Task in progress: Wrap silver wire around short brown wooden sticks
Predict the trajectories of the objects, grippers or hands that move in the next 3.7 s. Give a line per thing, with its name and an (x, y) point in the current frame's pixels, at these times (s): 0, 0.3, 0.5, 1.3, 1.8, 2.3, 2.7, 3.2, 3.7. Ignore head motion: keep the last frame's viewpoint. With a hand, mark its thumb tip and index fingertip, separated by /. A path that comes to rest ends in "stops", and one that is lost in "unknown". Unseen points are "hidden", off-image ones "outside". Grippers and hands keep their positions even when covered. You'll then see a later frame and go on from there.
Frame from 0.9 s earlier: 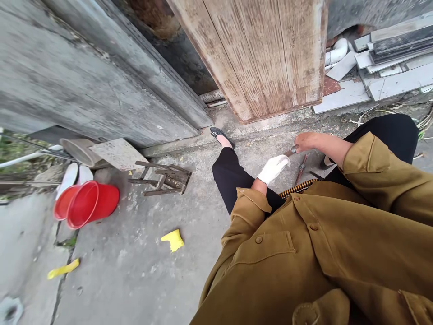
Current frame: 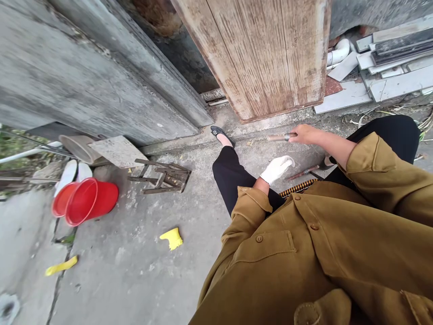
long bent wooden stick with silver wire coil: (290, 137) (299, 167) (294, 158) (298, 168) (287, 139) (300, 167) (289, 147) (293, 146) (291, 153)
right hand: (288, 142)/(292, 141) (304, 172)/(306, 168) (298, 165)/(299, 163) (302, 172)/(305, 167) (284, 144)/(288, 145) (304, 170)/(305, 166) (289, 152)/(293, 152) (294, 150)/(295, 147) (294, 159)/(294, 158)

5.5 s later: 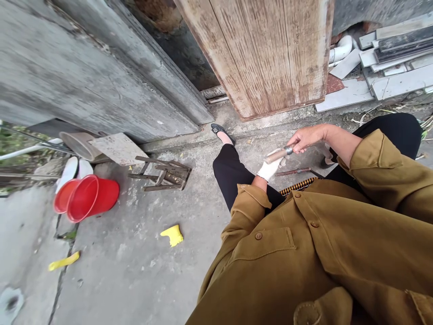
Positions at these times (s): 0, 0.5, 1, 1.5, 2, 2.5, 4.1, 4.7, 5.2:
long bent wooden stick with silver wire coil: (290, 150) (292, 134) (293, 160) (296, 144) (293, 153) (297, 150) (294, 153) (289, 138) (287, 143)
short reddish-brown stick wrapped with wire: (294, 172) (288, 181) hidden hidden hidden hidden hidden hidden hidden
left hand: (286, 152)/(289, 159) (293, 161)/(295, 166) unknown
right hand: (295, 157)/(294, 157) (291, 138)/(292, 138) (297, 163)/(298, 162) (297, 149)/(298, 147) (297, 159)/(297, 158) (299, 154)/(300, 152) (300, 156)/(299, 155) (289, 142)/(290, 142) (289, 148)/(288, 150)

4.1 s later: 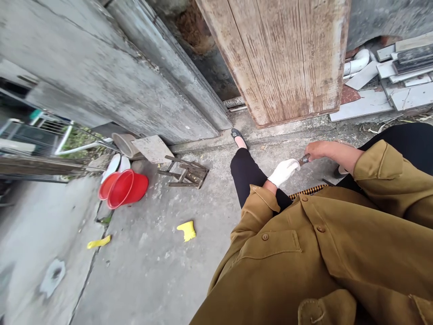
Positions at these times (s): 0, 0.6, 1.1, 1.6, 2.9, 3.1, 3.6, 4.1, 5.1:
long bent wooden stick with silver wire coil: (306, 158) (301, 143) (298, 148) (306, 159) (305, 135) (305, 144) (304, 148) (305, 155) (306, 166)
left hand: (298, 162)/(297, 169) (307, 170)/(307, 173) (295, 159)/(298, 165) (298, 162)/(299, 167) (302, 163)/(303, 168) (302, 165)/(304, 168) (298, 158)/(300, 163) (299, 163)/(301, 165) (297, 161)/(298, 166)
right hand: (311, 161)/(311, 160) (301, 147)/(302, 148) (300, 152)/(299, 154) (310, 162)/(310, 163) (301, 137)/(305, 141) (305, 147)/(308, 148) (305, 152)/(305, 155) unknown

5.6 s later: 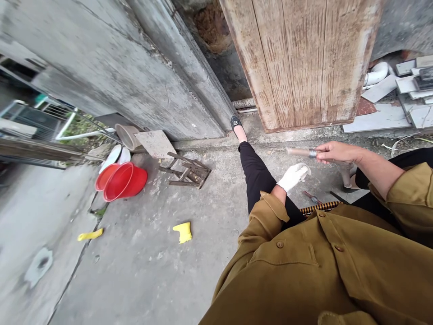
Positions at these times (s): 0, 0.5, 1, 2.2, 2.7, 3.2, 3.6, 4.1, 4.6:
long bent wooden stick with silver wire coil: (316, 153) (322, 183) (318, 158) (318, 157) (319, 167) (320, 167) (323, 154) (321, 150) (316, 156)
short reddish-brown stick wrapped with wire: (313, 199) (311, 199) (313, 187) (309, 177) (297, 179) (322, 179) (304, 164) (302, 167) (298, 164)
left hand: (310, 169)/(311, 175) (312, 173)/(311, 178) (317, 178)/(317, 183) (311, 168)/(310, 174) (314, 177)/(311, 180) (294, 159)/(298, 159) (312, 165)/(311, 159) (306, 159)/(309, 159) (300, 157)/(304, 160)
right hand: (316, 161)/(318, 163) (329, 184)/(328, 184) (318, 164)/(320, 163) (318, 164)/(319, 165) (322, 171)/(324, 170) (326, 172)/(322, 174) (328, 153)/(315, 158) (323, 149)/(313, 151) (315, 159)/(308, 158)

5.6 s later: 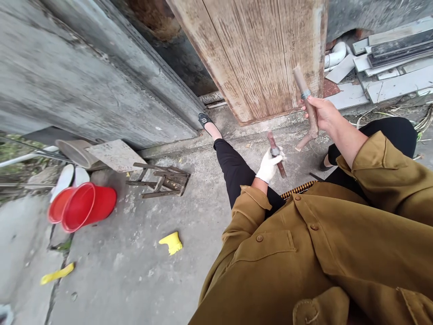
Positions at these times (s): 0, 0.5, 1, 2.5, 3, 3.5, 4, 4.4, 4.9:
long bent wooden stick with silver wire coil: (309, 105) (283, 139) (292, 144) (279, 137) (282, 98) (278, 132) (279, 110) (275, 113) (286, 138)
short reddish-brown stick wrapped with wire: (276, 154) (290, 177) hidden hidden (274, 167) (277, 166) (279, 165) (279, 164) (281, 161)
right hand: (304, 94)/(302, 100) (280, 144)/(283, 144) (294, 148)/(296, 146) (283, 139)/(286, 139) (279, 101)/(281, 105) (281, 134)/(284, 135) (278, 115)/(282, 115) (273, 119)/(276, 123) (288, 140)/(292, 138)

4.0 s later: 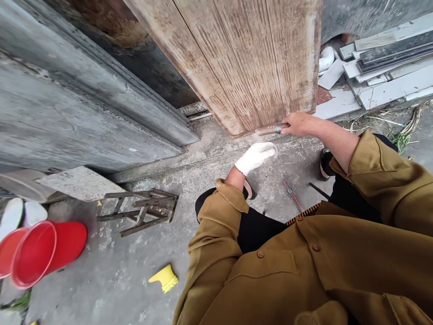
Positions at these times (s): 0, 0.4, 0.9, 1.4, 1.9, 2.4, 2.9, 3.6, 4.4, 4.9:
long bent wooden stick with silver wire coil: (282, 128) (283, 137) (292, 158) (288, 106) (291, 158) (284, 115) (287, 158) (294, 156) (292, 139) (282, 117)
short reddish-brown stick wrapped with wire: (292, 194) (292, 193) (293, 188) (295, 185) (293, 181) (282, 172) (276, 170) (283, 171) (275, 167) (278, 155)
left hand: (276, 152)/(275, 154) (276, 145)/(276, 148) (282, 158)/(278, 160) (276, 146)/(275, 152) (275, 151)/(272, 154) (282, 155)/(280, 160) (277, 151)/(275, 153) (281, 153)/(277, 159) (282, 157)/(279, 163) (281, 152)/(280, 158)
right hand: (282, 134)/(285, 133) (282, 146)/(284, 147) (296, 161)/(299, 158) (279, 113)/(280, 118) (296, 163)/(299, 161) (279, 122)/(283, 122) (292, 165)/(296, 162) (297, 157)/(299, 155) (293, 144)/(297, 142) (277, 123)/(280, 125)

